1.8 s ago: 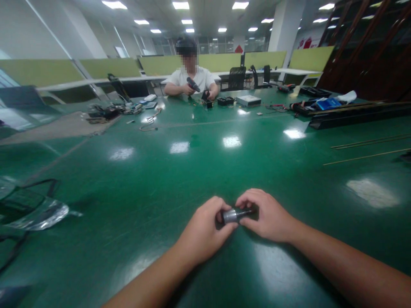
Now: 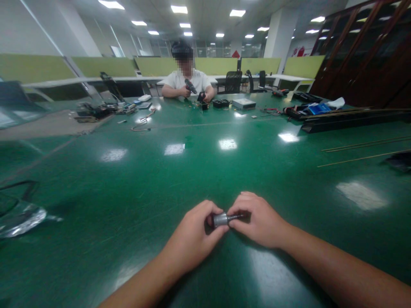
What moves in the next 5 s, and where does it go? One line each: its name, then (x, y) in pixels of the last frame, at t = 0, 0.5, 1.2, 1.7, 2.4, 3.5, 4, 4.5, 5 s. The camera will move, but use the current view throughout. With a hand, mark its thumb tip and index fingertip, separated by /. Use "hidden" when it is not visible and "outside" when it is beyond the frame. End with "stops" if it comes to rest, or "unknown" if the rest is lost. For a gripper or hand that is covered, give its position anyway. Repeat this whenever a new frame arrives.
right hand: (231, 223)/(229, 220) (232, 223)/(230, 221) (232, 223)/(231, 220) (235, 222)/(235, 220) (237, 222)/(237, 219) (242, 220)/(242, 218) (247, 218)/(246, 215) (249, 218)/(249, 214) (233, 230)/(226, 214)

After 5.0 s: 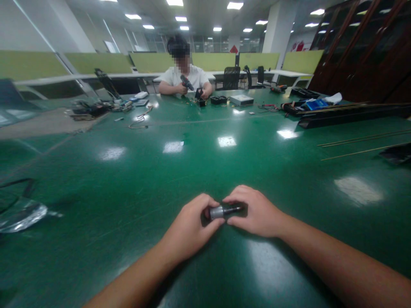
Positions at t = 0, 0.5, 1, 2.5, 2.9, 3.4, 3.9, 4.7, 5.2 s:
right hand: (229, 222)/(222, 207) (232, 218)/(225, 209) (231, 218)/(226, 210) (229, 219)/(227, 217) (231, 219)/(228, 216) (233, 218)/(230, 215) (237, 216)/(235, 213) (243, 214)/(242, 213) (244, 215)/(243, 213)

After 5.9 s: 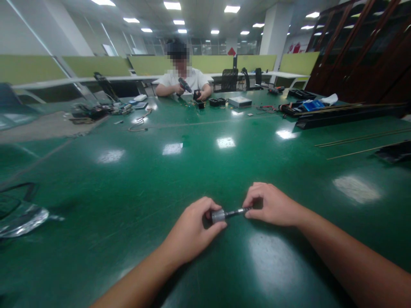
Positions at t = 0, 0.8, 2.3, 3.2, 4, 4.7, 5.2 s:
right hand: (247, 215)/(246, 213) (232, 223)/(227, 214) (231, 222)/(229, 220) (234, 221)/(233, 218) (238, 219)/(239, 216) (244, 217)/(243, 215) (248, 213)/(248, 210)

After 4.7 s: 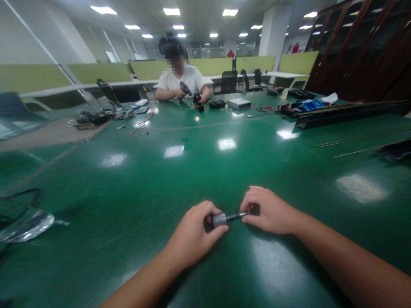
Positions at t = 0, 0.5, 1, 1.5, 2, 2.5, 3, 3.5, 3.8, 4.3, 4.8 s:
right hand: (244, 220)/(244, 217) (249, 215)/(248, 212) (239, 220)/(238, 217) (234, 226)/(228, 216) (232, 225)/(228, 218) (230, 224)/(229, 220) (231, 224)/(230, 220) (232, 223)/(232, 221) (234, 222)/(234, 219) (237, 220)/(236, 217) (239, 219)/(238, 218)

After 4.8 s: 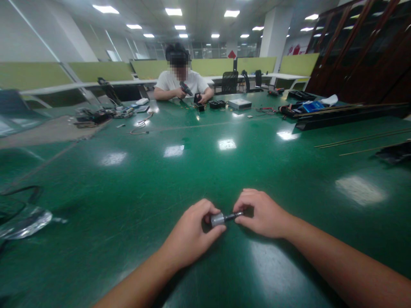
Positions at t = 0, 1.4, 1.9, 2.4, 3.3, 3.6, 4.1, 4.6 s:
right hand: (238, 219)/(237, 218) (242, 218)/(241, 216) (245, 218)/(243, 215) (244, 216)/(244, 213) (230, 226)/(226, 219) (229, 225)/(227, 222) stops

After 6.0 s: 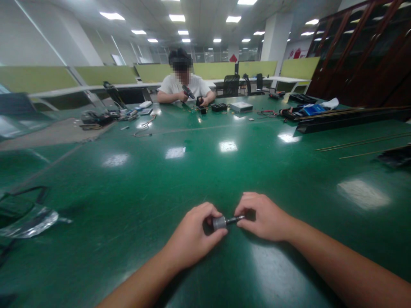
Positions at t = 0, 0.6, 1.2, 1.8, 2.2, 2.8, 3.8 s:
right hand: (239, 224)/(238, 221) (243, 222)/(241, 221) (246, 221)/(243, 219) (249, 219)/(246, 217) (244, 219)/(243, 216) (235, 224)/(231, 219) (234, 224)/(232, 221)

